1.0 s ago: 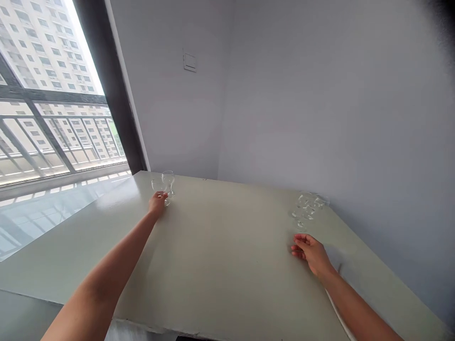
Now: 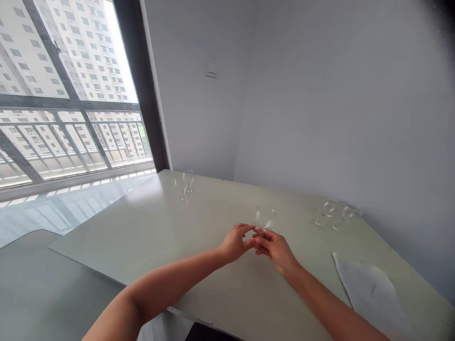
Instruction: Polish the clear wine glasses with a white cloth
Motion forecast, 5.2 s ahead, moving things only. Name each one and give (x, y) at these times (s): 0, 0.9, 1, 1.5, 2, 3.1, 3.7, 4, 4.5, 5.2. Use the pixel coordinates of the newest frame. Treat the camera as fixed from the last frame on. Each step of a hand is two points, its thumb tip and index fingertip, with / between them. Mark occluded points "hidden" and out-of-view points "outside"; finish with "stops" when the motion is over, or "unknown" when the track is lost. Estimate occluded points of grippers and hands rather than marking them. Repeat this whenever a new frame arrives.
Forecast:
wide clear coupe glass: (264, 223) (170, 197) stops
small narrow clear wine glass: (326, 212) (326, 212) (326, 212) (327, 212) (278, 213) hidden (199, 189) stops
clear tulip wine glass: (348, 215) (348, 215) (348, 215) (348, 215) (348, 215) (349, 216) (317, 208) (253, 217) (219, 212) (191, 197)
left hand: (257, 239)/(256, 228) (178, 201)/(177, 204) (178, 201)/(177, 204) (179, 207)/(179, 206) (189, 212)/(188, 208) unknown
right hand: (255, 238)/(253, 231) (312, 231)/(318, 230) (319, 228)/(325, 226) (311, 217)/(317, 218) (267, 224)/(267, 219) (338, 224)/(346, 224) (303, 213)/(307, 214) (244, 227)/(244, 222) (240, 230)/(238, 221) (356, 304)/(348, 280)

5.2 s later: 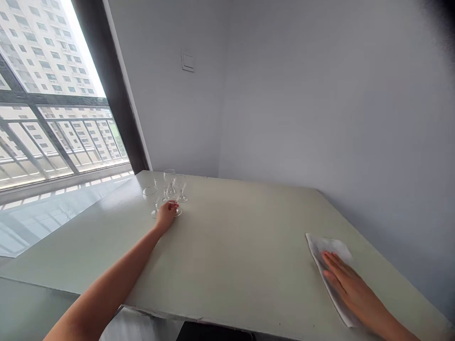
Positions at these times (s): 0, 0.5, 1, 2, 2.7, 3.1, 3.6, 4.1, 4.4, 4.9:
clear tulip wine glass: (173, 197) (173, 197) (173, 197) (174, 197) (219, 209) (225, 217) (231, 226) (233, 230) (231, 244) (239, 238)
white cloth: (333, 267) (255, 233) (270, 192) (248, 241) (263, 243) (273, 230) (248, 255) (250, 266) (250, 278) (259, 267)
left hand: (176, 207)/(177, 204) (176, 207)/(175, 203) (176, 207)/(173, 201) (181, 204)/(170, 199) (224, 215)/(215, 201) (223, 223)/(218, 209) (227, 230)/(228, 214) (233, 234)/(238, 221) (229, 247)/(231, 247) (229, 239)/(227, 241)
right hand: (324, 274)/(318, 256) (248, 254)/(238, 239) (261, 199)/(261, 193) (244, 262)/(235, 246) (264, 219)/(255, 224) (270, 219)/(270, 219) (236, 235)/(228, 226) (240, 236)/(232, 229) (235, 259)/(227, 252) (240, 251)/(232, 243)

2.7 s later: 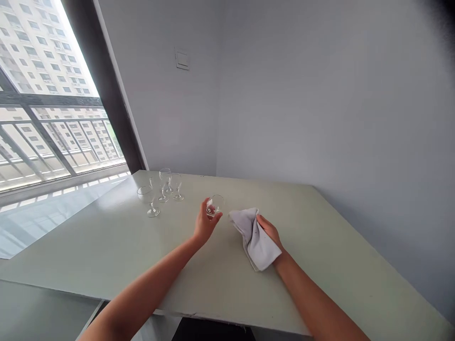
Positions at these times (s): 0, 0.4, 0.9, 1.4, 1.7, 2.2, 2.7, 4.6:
clear tulip wine glass: (214, 207) (218, 215) (225, 223) (228, 227) (223, 241) (231, 236) (232, 231) (241, 211)
white cloth: (255, 239) (262, 228) (238, 252) (241, 261) (239, 274) (246, 265) (248, 265) (249, 231)
left hand: (220, 213)/(210, 199) (219, 221)/(214, 206) (223, 227)/(223, 212) (228, 231)/(233, 218) (223, 244)/(226, 244) (224, 236)/(222, 238) (227, 237)/(225, 227) (239, 225)/(239, 220)
right hand: (259, 216)/(250, 221) (265, 215)/(265, 216) (231, 232)/(224, 223) (234, 233)/(227, 227) (229, 255)/(222, 248) (234, 247)/(227, 240) (237, 236)/(230, 232) (251, 212)/(232, 212)

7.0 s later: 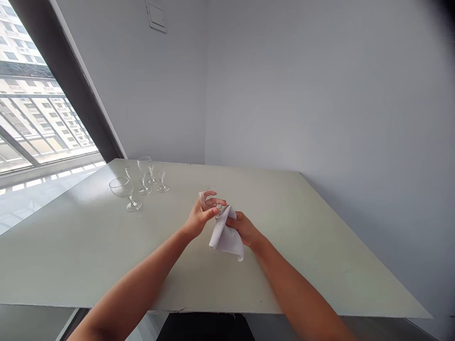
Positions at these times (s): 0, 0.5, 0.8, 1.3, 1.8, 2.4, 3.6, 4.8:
clear tulip wine glass: (211, 202) (210, 202) (213, 202) (219, 200) (195, 187) (200, 198) (201, 197) (289, 183)
white cloth: (226, 235) (220, 237) (218, 240) (226, 243) (232, 214) (224, 221) (211, 228) (223, 220)
left hand: (220, 209)/(216, 195) (220, 207)/(214, 195) (223, 209)/(214, 194) (225, 217)/(231, 215) (205, 193)/(208, 195) (217, 205)/(221, 211) (209, 199)/(206, 192) (225, 224)/(227, 216)
right hand: (223, 219)/(222, 224) (220, 218)/(216, 224) (217, 231)/(215, 226) (223, 224)/(221, 225) (238, 209)/(230, 203) (232, 210)/(228, 212) (218, 215)/(218, 207) (283, 181)/(285, 181)

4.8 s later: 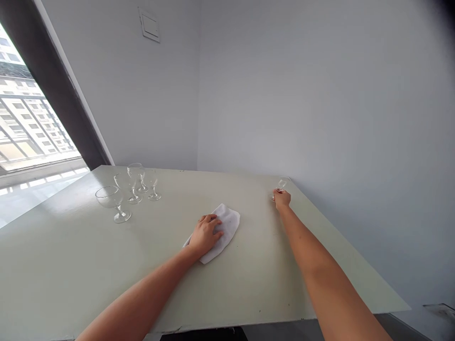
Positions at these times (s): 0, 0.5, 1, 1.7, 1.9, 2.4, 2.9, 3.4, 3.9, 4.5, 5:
small narrow clear wine glass: (151, 186) (151, 186) (171, 191) (199, 199) (202, 202) (208, 212) (216, 218) (209, 209) (210, 212) (218, 223) (221, 224)
white cloth: (219, 228) (211, 239) (217, 250) (228, 218) (230, 212) (214, 238) (216, 242) (229, 221) (224, 225) (215, 238) (216, 242)
left hand: (221, 232)/(222, 224) (192, 206)/(189, 199) unknown
right hand: (274, 187)/(276, 187) (222, 220)/(220, 212) (215, 228)/(218, 236) (241, 205)/(239, 210) (246, 203)/(241, 204) (218, 225)/(212, 213) (219, 226)/(212, 219) (241, 207)/(238, 202) (235, 211)/(231, 207) (220, 231)/(212, 223) (219, 239)/(212, 222)

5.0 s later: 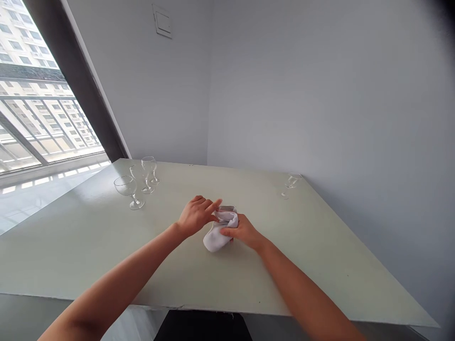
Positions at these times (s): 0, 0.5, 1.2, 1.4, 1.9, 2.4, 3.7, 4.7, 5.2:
small narrow clear wine glass: (225, 215) (222, 216) (217, 223) (213, 224) (204, 229) (211, 225) (235, 210) (237, 200) (223, 205)
white cloth: (220, 232) (217, 234) (217, 241) (214, 242) (202, 248) (221, 220) (239, 208) (234, 218) (230, 228)
left hand: (219, 217)/(221, 203) (210, 217)/(214, 210) (203, 225)/(198, 230) (200, 227)/(198, 231) (193, 230)/(189, 230) (202, 231)/(204, 245) (225, 217)/(227, 215) (230, 212)/(232, 201) (229, 211)/(226, 201)
right hand: (222, 229)/(217, 213) (225, 218)/(219, 219) (221, 232)/(215, 231) (218, 234)/(214, 233) (209, 256)/(196, 235) (226, 227)/(214, 226) (249, 199)/(239, 198) (236, 206)/(229, 209) (226, 221)/(221, 222)

